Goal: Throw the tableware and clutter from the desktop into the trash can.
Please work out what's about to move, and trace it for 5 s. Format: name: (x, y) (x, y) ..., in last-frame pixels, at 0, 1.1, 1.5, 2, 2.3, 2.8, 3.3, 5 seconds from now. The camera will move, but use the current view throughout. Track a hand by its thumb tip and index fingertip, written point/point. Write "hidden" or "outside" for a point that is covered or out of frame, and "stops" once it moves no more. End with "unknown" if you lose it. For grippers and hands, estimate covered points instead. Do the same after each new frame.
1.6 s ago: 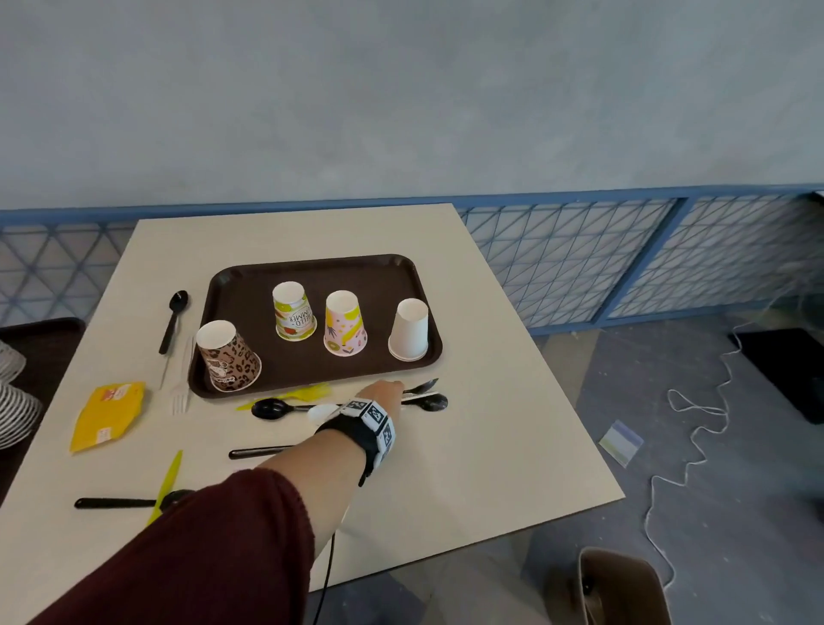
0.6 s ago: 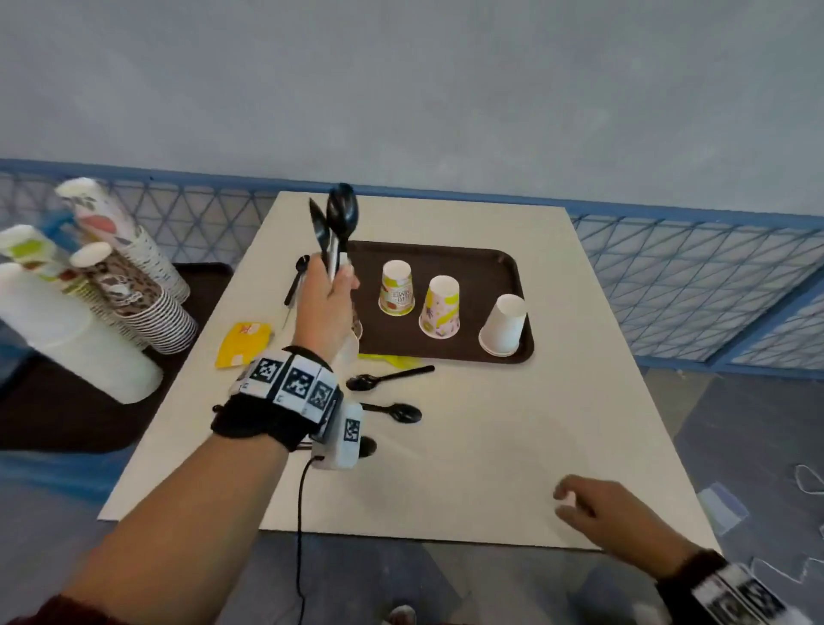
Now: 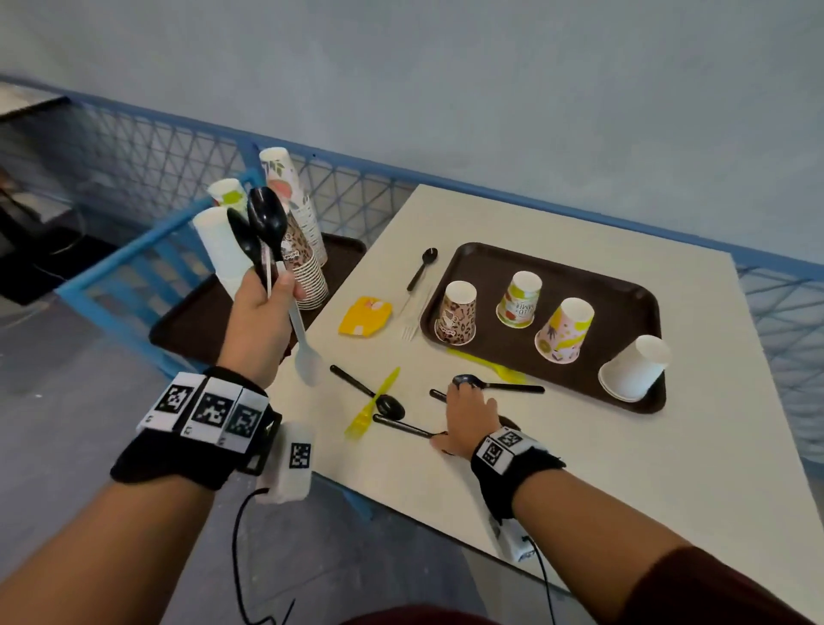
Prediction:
bunch of black and white plastic spoons: (268, 258) (498, 262) outside outside outside outside hidden hidden
pair of black plastic spoons: (425, 423) (623, 446) outside outside hidden hidden hidden hidden
left hand: (283, 267)/(296, 284) (503, 279)/(512, 294) outside outside outside outside unknown
right hand: (430, 432)/(452, 388) (603, 469)/(594, 463) outside outside outside outside unknown

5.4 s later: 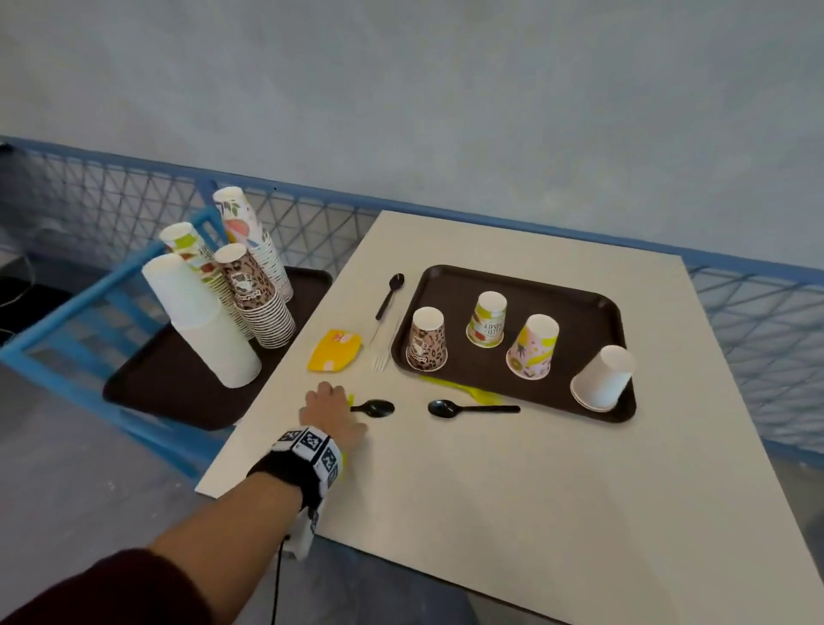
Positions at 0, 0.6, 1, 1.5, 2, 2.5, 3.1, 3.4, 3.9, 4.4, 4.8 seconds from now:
black spoon and yellow fork: (352, 400) (339, 379) (331, 365) (320, 354) (292, 359) (292, 318) (274, 281) (282, 269) (281, 256) (273, 263) (277, 268)
black spoon and yellow fork: (472, 406) (472, 406) (459, 405) (453, 409) (446, 413) (322, 330) (285, 316) (286, 313) (284, 305) (271, 313) (275, 318)
yellow packet: (335, 350) (335, 350) (335, 350) (335, 350) (335, 350) (335, 350) (335, 350) (328, 352) (354, 333) (352, 342) (335, 370)
small black spoon and white fork: (389, 296) (389, 296) (389, 296) (389, 296) (389, 296) (389, 296) (389, 296) (389, 296) (392, 288) (396, 296) (380, 317)

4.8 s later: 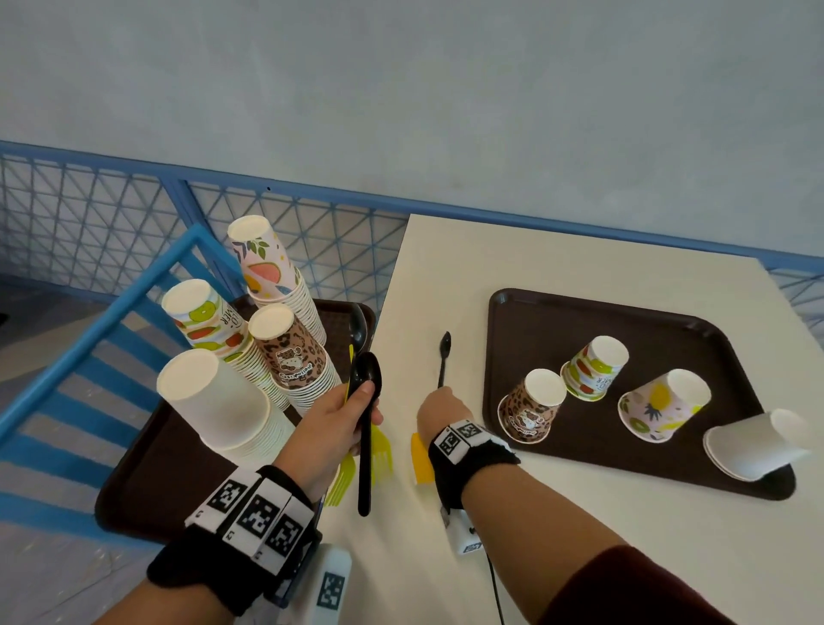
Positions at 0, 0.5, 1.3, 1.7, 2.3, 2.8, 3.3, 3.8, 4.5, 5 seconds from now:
black spoon and yellow fork: (355, 350) (389, 360) outside outside outside outside hidden hidden hidden hidden
black spoon and yellow fork: (366, 429) (397, 441) outside outside outside outside hidden hidden hidden hidden
yellow packet: (421, 459) (495, 510) outside outside outside outside outside outside hidden hidden
small black spoon and white fork: (443, 362) (470, 351) outside outside outside hidden hidden hidden hidden hidden
left hand: (368, 382)/(377, 404) (401, 392)/(408, 414) outside outside outside outside unknown
right hand: (434, 404)/(438, 401) (488, 418)/(483, 417) outside outside outside outside unknown

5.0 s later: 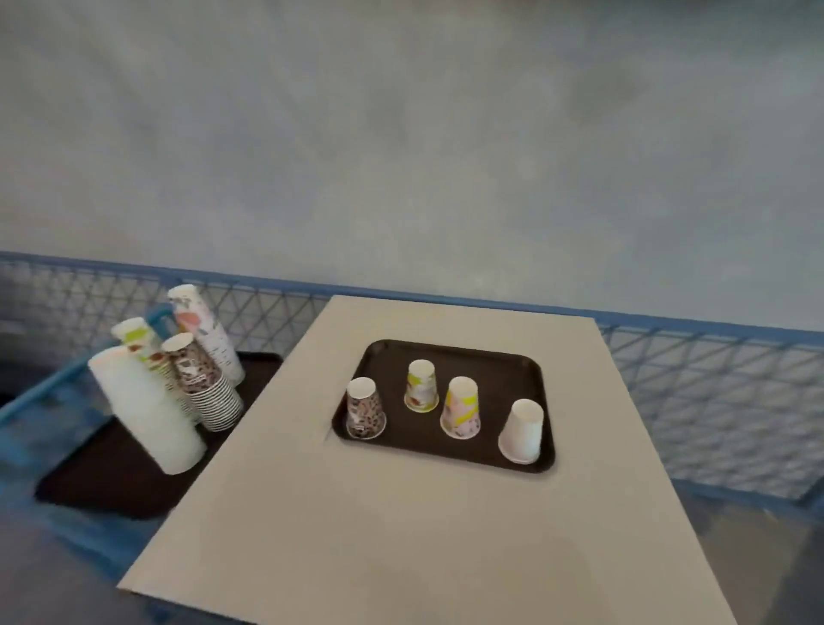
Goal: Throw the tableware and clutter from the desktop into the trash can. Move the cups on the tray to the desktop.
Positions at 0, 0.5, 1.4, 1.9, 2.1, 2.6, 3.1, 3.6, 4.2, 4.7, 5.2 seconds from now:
white plastic fork: hidden (318, 417) hidden hidden (364, 374) (447, 395) hidden hidden hidden hidden hidden

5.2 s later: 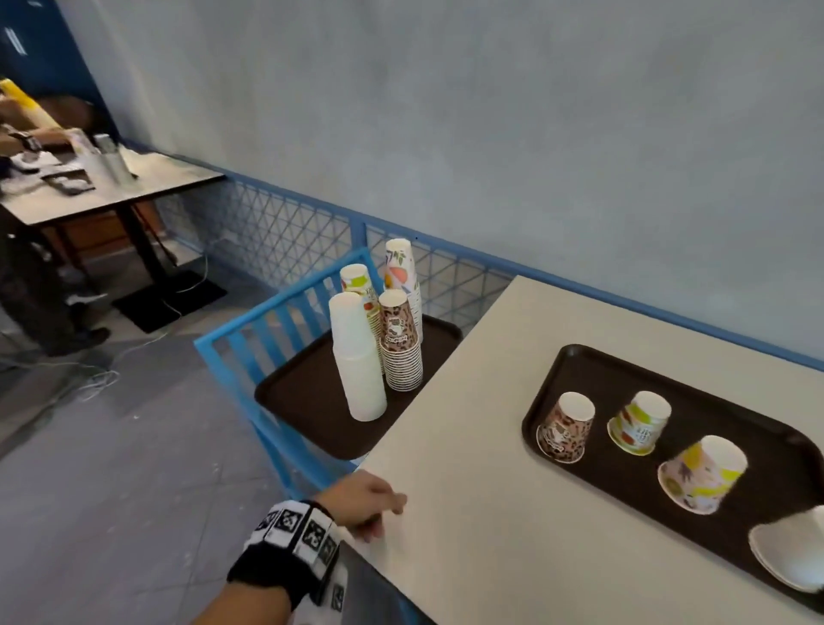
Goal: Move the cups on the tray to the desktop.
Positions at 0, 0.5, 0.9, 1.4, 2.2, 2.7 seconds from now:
stack of white paper cups: (357, 357) hidden hidden hidden (665, 382) hidden

